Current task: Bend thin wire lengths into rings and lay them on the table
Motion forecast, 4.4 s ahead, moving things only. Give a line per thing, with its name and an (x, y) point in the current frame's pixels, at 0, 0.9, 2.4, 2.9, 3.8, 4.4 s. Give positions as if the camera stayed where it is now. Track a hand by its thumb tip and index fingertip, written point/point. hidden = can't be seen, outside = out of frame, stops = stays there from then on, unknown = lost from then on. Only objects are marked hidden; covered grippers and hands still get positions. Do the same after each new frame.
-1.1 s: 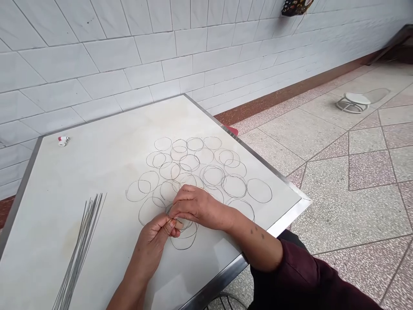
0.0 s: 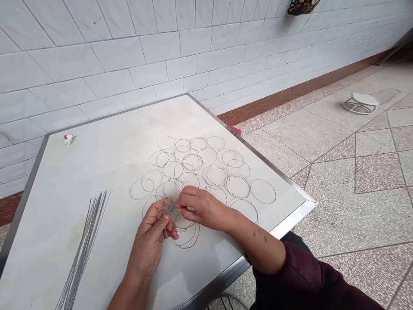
left hand: (169, 211)/(171, 200) (172, 212)/(166, 200) (164, 212)/(163, 196) (164, 208)/(168, 197) (178, 218)/(174, 203) (180, 221)/(177, 201)
right hand: (182, 209)/(180, 213) (181, 213)/(178, 216) (182, 204)/(181, 205) (181, 206)/(179, 206) (178, 216)/(178, 218) (179, 223)/(177, 225)

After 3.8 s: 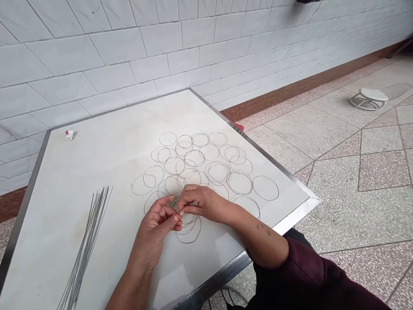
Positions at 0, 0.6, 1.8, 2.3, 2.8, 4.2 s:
thin wire ring: (186, 219) (189, 225) (181, 211) stops
left hand: (180, 213)/(176, 199) (182, 217)/(179, 197) (168, 208)/(159, 191) (170, 209)/(163, 193) (168, 207)/(161, 193) (172, 207)/(165, 190)
right hand: (180, 212)/(180, 213) (181, 218)/(179, 220) (174, 231)/(171, 183) (176, 230)/(172, 181) (175, 228)/(174, 176) (184, 196)/(177, 184)

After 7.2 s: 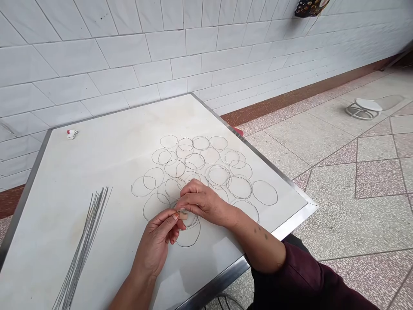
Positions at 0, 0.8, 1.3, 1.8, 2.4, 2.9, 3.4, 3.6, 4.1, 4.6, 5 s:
left hand: (178, 213)/(184, 217) (181, 216)/(183, 226) (180, 216)/(180, 229) (176, 213)/(181, 226) (173, 215)/(177, 229) (174, 212)/(178, 226) (176, 213)/(182, 224) (176, 212)/(182, 222) (174, 211)/(183, 215) (178, 214)/(181, 227) (175, 212)/(176, 227)
right hand: (182, 208)/(176, 211) (181, 212)/(178, 213) (183, 213)/(179, 219) (181, 212)/(178, 212) (181, 216)/(177, 217) (182, 211)/(179, 211) stops

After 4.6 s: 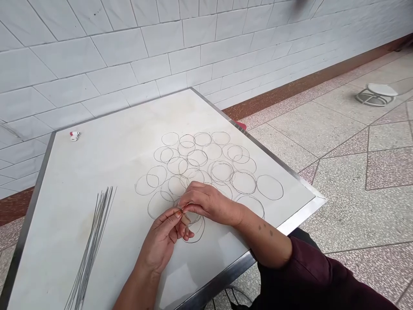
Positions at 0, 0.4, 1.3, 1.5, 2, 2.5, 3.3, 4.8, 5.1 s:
thin wire ring: (190, 212) (189, 210) (192, 178) (192, 178) (192, 178) (192, 176) (192, 176) hidden hidden
left hand: (181, 211)/(185, 225) (179, 210)/(180, 224) (172, 205)/(179, 200) (172, 205)/(179, 203) (176, 206)/(182, 202) (175, 206)/(180, 203) (168, 204)/(173, 201) (98, 256)/(100, 239) (112, 237)/(104, 228)
right hand: (184, 211)/(181, 208) (183, 209)/(181, 207) (200, 174)/(199, 176) (201, 173)/(199, 175) (200, 170)/(199, 173) (203, 161)/(198, 159) (202, 184)/(201, 181) (208, 266)/(208, 270) (208, 265)/(207, 269)

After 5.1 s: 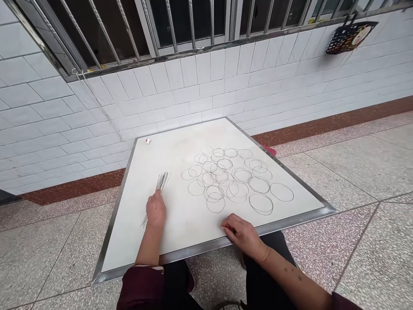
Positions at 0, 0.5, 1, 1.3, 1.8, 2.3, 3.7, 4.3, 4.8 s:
thin wire length: hidden hidden hidden hidden hidden (160, 199) (206, 240) (202, 239) (210, 240)
left hand: (166, 198)/(162, 192) (169, 196)/(164, 190) (168, 195)/(164, 190) (157, 199)/(156, 189) (166, 223)/(170, 217) (162, 223)/(159, 215) (196, 233)/(194, 225) (199, 235)/(198, 225) (195, 232)/(195, 222)
right hand: (226, 226)/(225, 229) (225, 226)/(223, 228) (225, 226)/(222, 228) (225, 227)/(224, 229) (172, 197)/(168, 198) (166, 197)/(168, 201) (218, 247)/(213, 242) (223, 244)/(214, 239) (221, 241)/(216, 238)

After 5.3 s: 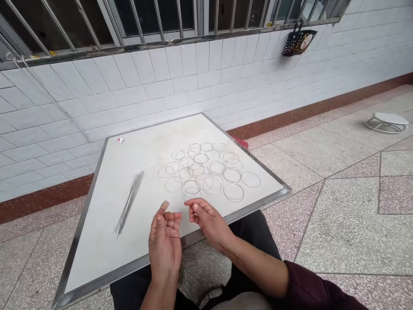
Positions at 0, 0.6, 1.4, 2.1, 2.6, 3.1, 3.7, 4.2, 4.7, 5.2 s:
thin wire length: (177, 212) (184, 208) (189, 231) (193, 240) (193, 242) (198, 250) (196, 245) (196, 222) (192, 189) (195, 177)
left hand: (160, 213)/(165, 204) (173, 207)/(185, 203) (181, 220)/(195, 233) (185, 223)/(201, 235) (185, 225)/(202, 244) (190, 228)/(202, 244) (188, 231)/(194, 240) (183, 219)/(183, 219) (183, 189)/(181, 189) (189, 173)/(186, 175)
right hand: (194, 204)/(187, 205) (195, 206)/(184, 193) (201, 224)/(179, 210) (206, 233)/(178, 217) (200, 235)/(176, 218) (194, 231)/(184, 225) (196, 229)/(188, 225) (185, 207)/(186, 211) (183, 182)/(183, 184) (189, 168)/(189, 169)

